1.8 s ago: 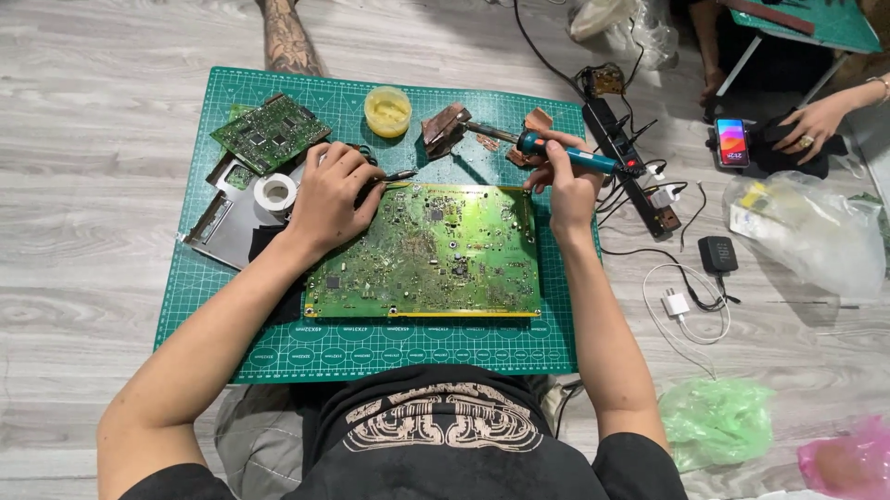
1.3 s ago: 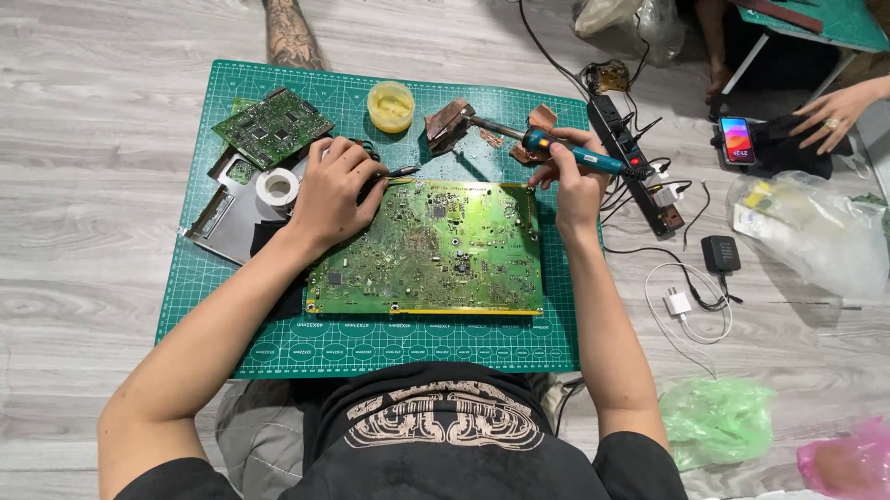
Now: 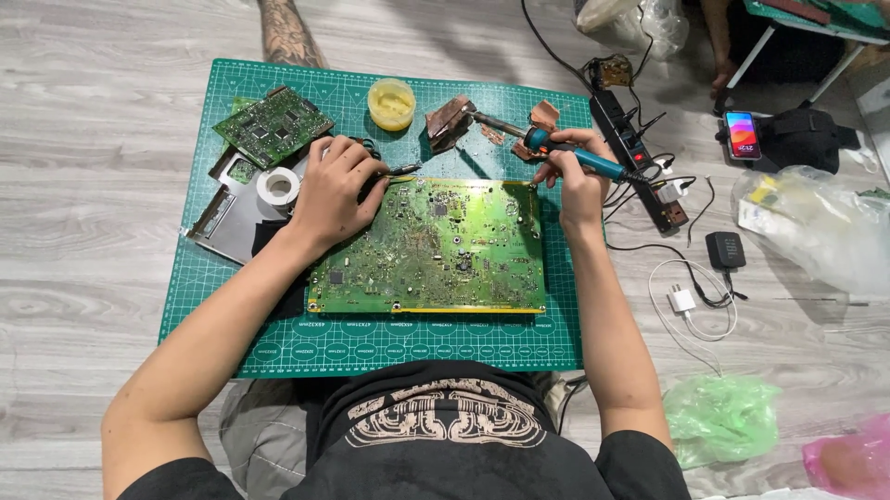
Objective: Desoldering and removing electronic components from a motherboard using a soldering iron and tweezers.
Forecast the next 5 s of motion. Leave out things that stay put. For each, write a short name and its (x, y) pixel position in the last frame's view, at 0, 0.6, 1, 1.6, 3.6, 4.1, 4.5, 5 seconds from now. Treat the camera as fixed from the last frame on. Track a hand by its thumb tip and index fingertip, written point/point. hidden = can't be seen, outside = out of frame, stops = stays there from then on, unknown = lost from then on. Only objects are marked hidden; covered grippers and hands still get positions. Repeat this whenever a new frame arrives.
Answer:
teal soldering iron: (542, 142) (543, 140) (544, 141) (550, 136) (551, 135) (553, 138) (558, 134) (560, 133)
metal tweezers: (394, 171) (392, 172) (392, 174) (385, 177) (372, 190) stops
right hand: (557, 151)/(555, 138) (558, 149)/(556, 135) (560, 149)/(559, 137) (569, 145)/(566, 134) (575, 144)/(568, 133) (578, 145)/(573, 134) (580, 142)/(578, 132) (584, 141)/(583, 127)

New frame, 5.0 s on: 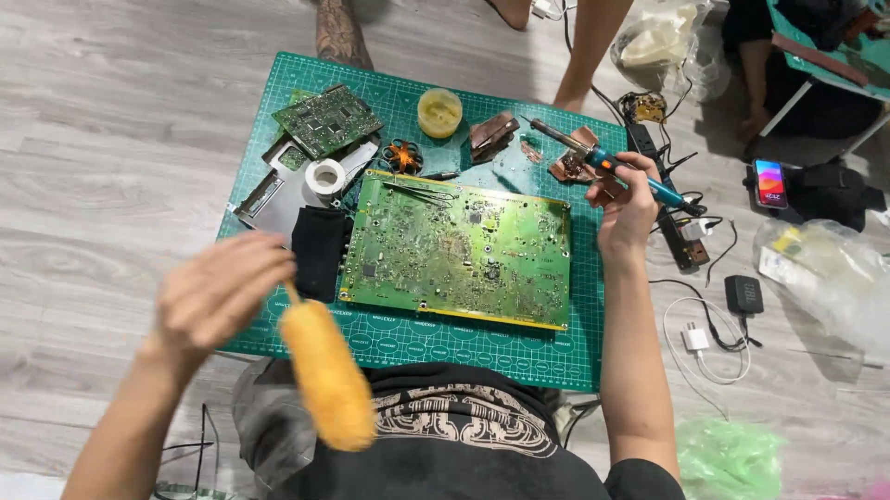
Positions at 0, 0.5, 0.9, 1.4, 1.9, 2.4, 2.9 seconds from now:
corn dog on a stick: (327, 372) (480, 433) (492, 448) (502, 454) (496, 442) stops
left hand: (271, 259)/(288, 259) (427, 329)/(440, 327) (448, 363)/(473, 354) (469, 363)/(492, 356) (462, 342)/(486, 335) (458, 337)/(482, 331) (449, 338)/(473, 332)

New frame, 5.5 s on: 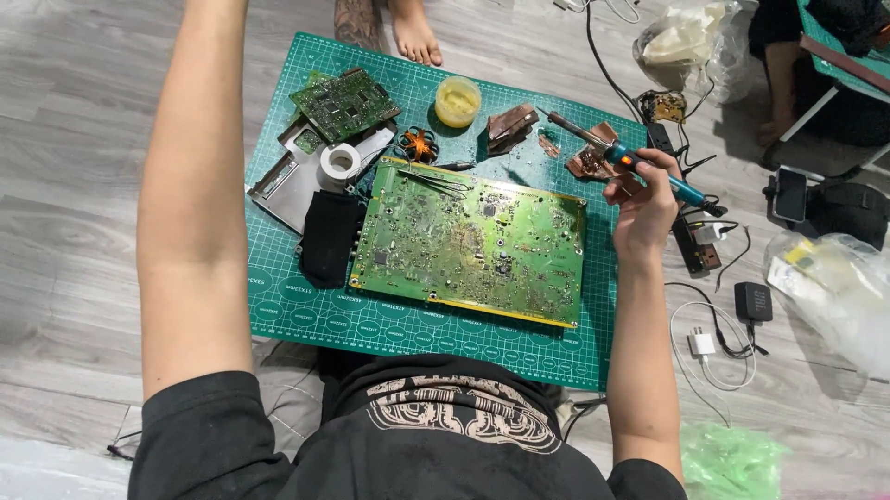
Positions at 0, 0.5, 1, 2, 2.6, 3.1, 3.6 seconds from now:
right hand: (644, 164)/(644, 153) (645, 164)/(645, 151) (644, 165)/(645, 152) (630, 168)/(630, 157) (624, 168)/(623, 156) (626, 167)/(624, 155) (661, 153)/(639, 162)

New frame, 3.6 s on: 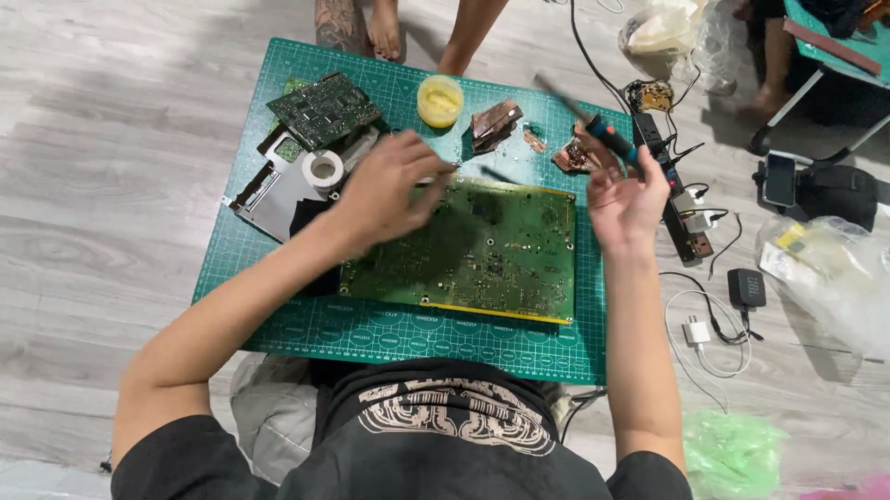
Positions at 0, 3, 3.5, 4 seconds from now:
teal soldering iron: (601, 131) (571, 90) stops
loose black cable: hidden (603, 404) (603, 404) (576, 397)
left hand: (447, 179)/(452, 173) (578, 135)/(575, 116) (574, 137)/(570, 119) (572, 140)/(569, 122)

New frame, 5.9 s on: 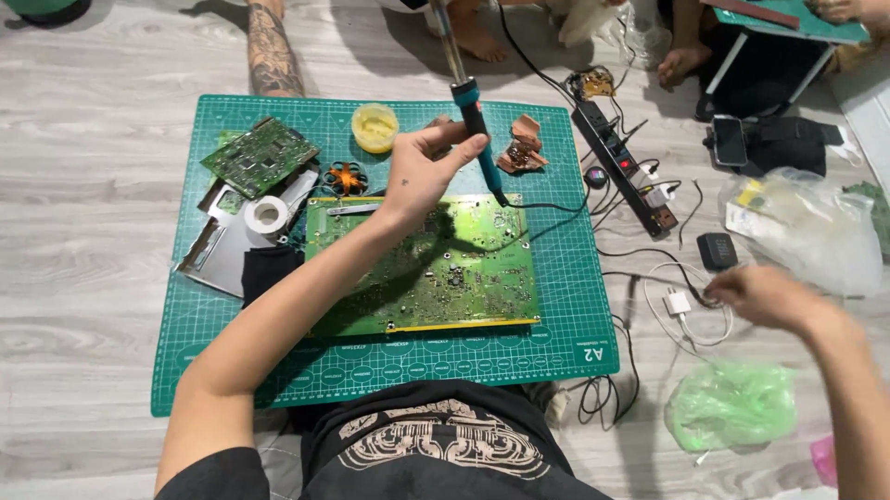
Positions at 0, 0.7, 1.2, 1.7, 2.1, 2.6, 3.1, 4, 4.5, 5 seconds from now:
teal soldering iron: (467, 97) (468, 93) (458, 99) (455, 109) (451, 103) (453, 104) (459, 99) (501, 78) (523, 101) (550, 107)
loose black cable: (709, 306) (852, 194) (762, 304) (834, 126) (827, 225) (771, 220) (690, 211) stops
left hand: (482, 145)/(484, 132) (485, 143)/(489, 130) (470, 144)/(472, 131) (469, 150)/(466, 134) (468, 144)/(463, 124) (469, 143)/(466, 126) (475, 142)/(470, 125) (527, 107)/(520, 104) (542, 137)/(533, 127) (294, 145)/(317, 163)
right hand: (722, 298)/(711, 299) outside (785, 309)/(779, 313) (882, 139)/(879, 132) (847, 202)/(841, 189) unknown

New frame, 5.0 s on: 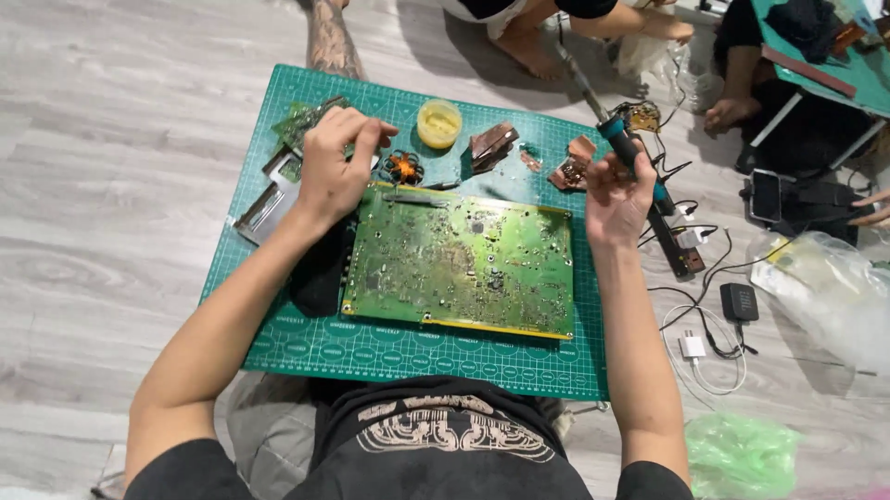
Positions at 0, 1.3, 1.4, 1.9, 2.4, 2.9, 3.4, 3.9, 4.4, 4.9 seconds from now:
teal soldering iron: (616, 133) (604, 175) (606, 174) (595, 175) (569, 182) (555, 186) stops
left hand: (382, 124)/(397, 144) (418, 199)/(410, 194) (419, 201)/(410, 196) (422, 202)/(422, 195) (412, 202)/(425, 188) (396, 179)/(417, 168) (400, 185)/(412, 171) (408, 186)/(419, 173) stops
right hand: (648, 155)/(634, 145) (645, 160)/(620, 168) (646, 160)/(621, 169) (631, 158)/(610, 169) (602, 159)/(587, 174) (586, 163)/(576, 174) stops

